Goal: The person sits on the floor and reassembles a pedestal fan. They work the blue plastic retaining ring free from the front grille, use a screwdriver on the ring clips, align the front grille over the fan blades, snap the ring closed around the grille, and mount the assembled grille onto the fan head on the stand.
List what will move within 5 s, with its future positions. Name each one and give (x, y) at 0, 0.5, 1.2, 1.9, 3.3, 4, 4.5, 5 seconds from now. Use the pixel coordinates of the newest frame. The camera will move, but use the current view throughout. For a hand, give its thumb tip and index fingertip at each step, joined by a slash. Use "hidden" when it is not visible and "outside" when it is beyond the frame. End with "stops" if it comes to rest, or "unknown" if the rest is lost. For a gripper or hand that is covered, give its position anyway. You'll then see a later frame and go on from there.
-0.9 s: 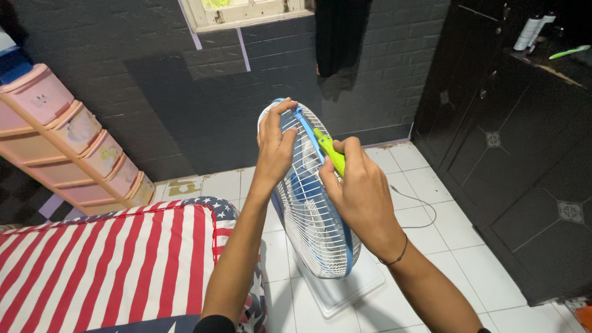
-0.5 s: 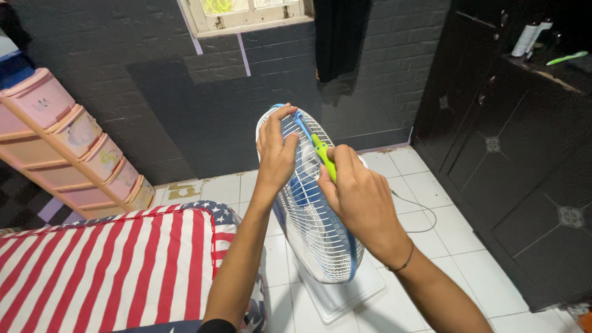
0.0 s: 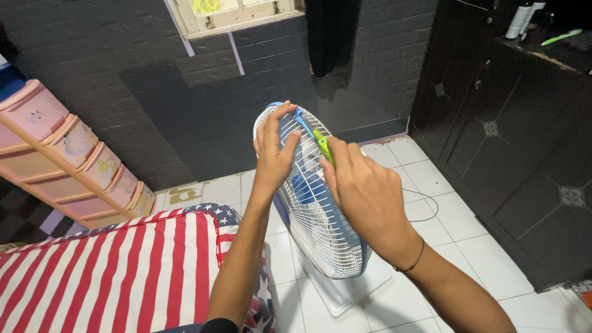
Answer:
right hand: (322, 162)/(332, 144) (326, 169)/(340, 155) (324, 162)/(342, 156) (324, 164)/(341, 160) (322, 169)/(341, 146) (318, 175)/(336, 157) (314, 168)/(335, 153) (320, 154)/(338, 140)

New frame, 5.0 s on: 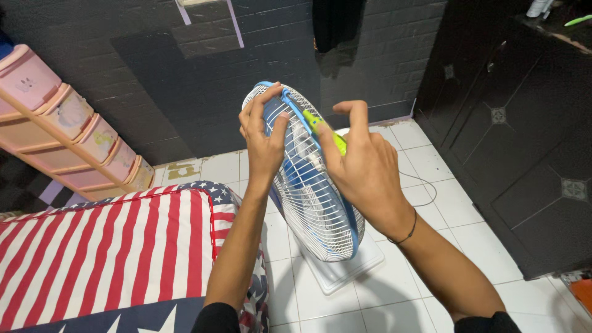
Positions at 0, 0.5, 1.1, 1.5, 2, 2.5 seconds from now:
right hand: (317, 134)/(337, 120) (321, 141)/(338, 133) (317, 150)/(336, 141) (311, 152)/(332, 131) (314, 138)/(331, 133) (320, 147)/(334, 136)

